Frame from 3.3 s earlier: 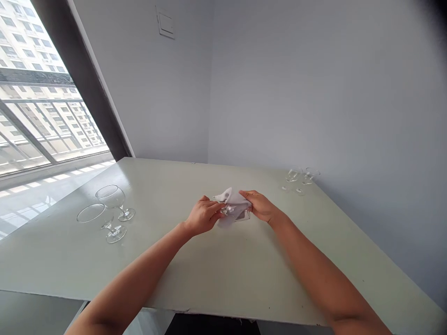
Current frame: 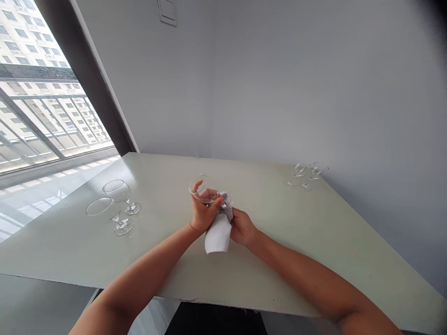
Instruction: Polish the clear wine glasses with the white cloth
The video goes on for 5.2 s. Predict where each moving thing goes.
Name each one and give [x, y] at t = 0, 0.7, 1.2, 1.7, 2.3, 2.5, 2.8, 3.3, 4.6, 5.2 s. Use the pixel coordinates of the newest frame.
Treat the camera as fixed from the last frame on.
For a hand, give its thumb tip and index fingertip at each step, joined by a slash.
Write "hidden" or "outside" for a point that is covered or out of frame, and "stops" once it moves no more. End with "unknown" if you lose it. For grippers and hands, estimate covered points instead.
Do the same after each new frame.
white cloth: hidden [222, 242] [222, 242] [222, 242] [214, 239] [220, 238] [221, 239] [225, 238] hidden [238, 210]
clear wine glass: [205, 194] [223, 194] [278, 171] [282, 170] stops
clear wine glass: [122, 196] [122, 196] [122, 196] [122, 196] [122, 196] [122, 196] [122, 196] [124, 192] [240, 206] [231, 210]
left hand: [222, 197]/[204, 183] [229, 204]/[217, 188] [223, 199]/[221, 193] [224, 201]/[223, 194] [202, 191]/[201, 185] [179, 192]/[169, 187] [148, 200]/[130, 201] [144, 189]/[138, 186] [239, 216]/[244, 223] [229, 216]/[224, 219]

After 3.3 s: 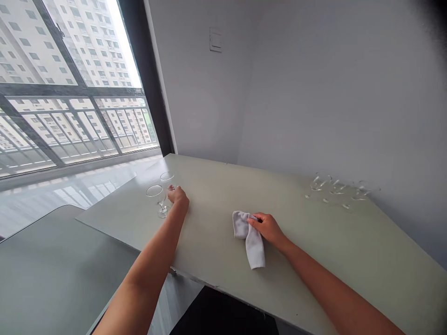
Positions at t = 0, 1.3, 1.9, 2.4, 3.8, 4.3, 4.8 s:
white cloth: [251, 237] hidden [268, 211] [294, 206] [288, 229] [278, 229] [267, 217]
clear wine glass: [168, 183] [268, 210] [259, 212] [258, 195] [264, 215] [257, 214] [257, 206]
left hand: [183, 183]/[178, 180] [267, 218]/[270, 227] [255, 218]/[250, 220] [248, 203]/[248, 200] [256, 223]/[260, 228] [246, 221]/[246, 223] [243, 203]/[246, 199]

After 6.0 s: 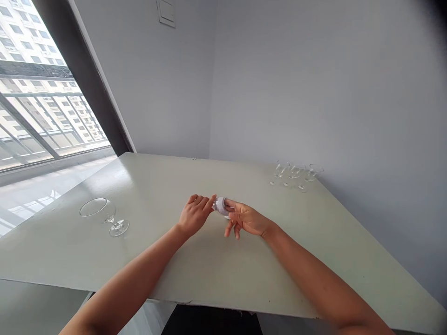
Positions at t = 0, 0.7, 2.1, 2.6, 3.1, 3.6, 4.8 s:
white cloth: [222, 206] [231, 193] [216, 191] [213, 197] [211, 203] [212, 222] hidden
clear wine glass: [221, 206] [220, 205] [215, 207] [221, 204] [216, 187] [197, 196] [212, 206]
left hand: [210, 207]/[217, 197] [209, 207]/[215, 198] [222, 214]/[221, 217] [224, 210]/[224, 219] [209, 203]/[210, 203] [205, 196]/[207, 190] [219, 211]/[209, 196]
right hand: [230, 214]/[216, 203] [225, 219]/[217, 211] [213, 213]/[205, 208] unknown

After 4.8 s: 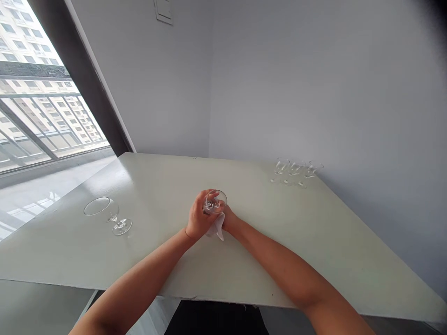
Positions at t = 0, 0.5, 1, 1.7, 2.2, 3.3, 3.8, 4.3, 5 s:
white cloth: hidden [223, 218] [203, 227] [220, 242] [220, 242] [212, 230] [232, 201] [235, 202] [225, 215]
clear wine glass: [215, 203] [204, 192] [181, 189] [208, 191] [266, 169] [263, 171] stops
left hand: [221, 208]/[211, 193] [214, 203]/[213, 194] [195, 189]/[189, 191] [217, 202]/[207, 188] [223, 218]/[226, 207] [205, 201]/[204, 195] [199, 189]/[198, 186] [200, 190]/[202, 185] [198, 200]/[197, 201]

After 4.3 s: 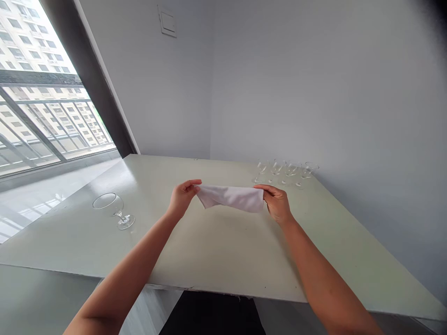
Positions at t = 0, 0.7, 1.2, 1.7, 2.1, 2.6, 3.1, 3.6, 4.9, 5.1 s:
white cloth: [230, 198] [221, 211] [222, 218] [221, 217] [221, 218] [232, 235] [240, 226] [240, 220] [227, 227] [224, 227]
clear wine glass: [113, 209] [113, 209] [113, 209] [113, 209] [113, 209] [113, 209] [115, 209] [203, 192] [226, 203] [224, 211]
left hand: [199, 188]/[201, 184] [197, 198]/[196, 199] [204, 226]/[203, 219] [194, 227]/[198, 233] [197, 212]/[196, 205] [203, 218]/[206, 212] [132, 211]/[119, 206] [194, 199]/[195, 196] [216, 204]/[220, 199] [219, 212]/[215, 215]
right hand: [260, 191]/[257, 187] [253, 202]/[249, 200] [243, 208]/[245, 211] [244, 204]/[242, 205] [241, 210]/[244, 209] [229, 220]/[228, 219] [240, 204]/[241, 202] [246, 199]/[244, 200] [230, 209]/[226, 204] [227, 225]/[222, 216]

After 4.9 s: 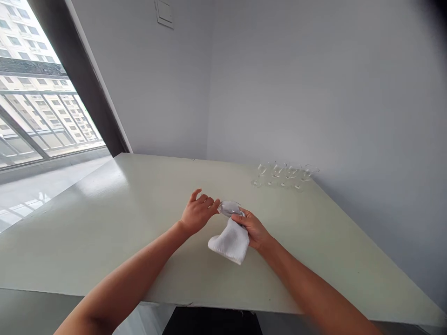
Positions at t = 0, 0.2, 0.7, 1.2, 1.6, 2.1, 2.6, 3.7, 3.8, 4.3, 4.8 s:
white cloth: [230, 236] [227, 237] [227, 231] [233, 229] [233, 240] [230, 233] [264, 189] [233, 189] [225, 187] [224, 198] [207, 223]
clear wine glass: [228, 208] [226, 217] [228, 211] [231, 210] [227, 218] [228, 216] [223, 199] [222, 199] [213, 200] [211, 191] [206, 197]
left hand: [217, 209]/[220, 203] [220, 219]/[215, 221] [219, 212]/[219, 211] [220, 212]/[224, 208] [221, 221]/[219, 226] [220, 219]/[218, 218] [216, 210]/[213, 217] [219, 209]/[218, 195] [216, 205]/[218, 202] [204, 192]/[209, 187] [213, 202]/[213, 193]
right hand: [232, 216]/[228, 210] [229, 233]/[224, 223] [235, 217]/[229, 214] [238, 214]/[232, 211] [236, 223]/[231, 220] [234, 228]/[225, 221] [262, 201]/[252, 189] [231, 199]/[229, 184] [220, 205]/[213, 193] [227, 195]/[223, 189] [213, 207]/[208, 209]

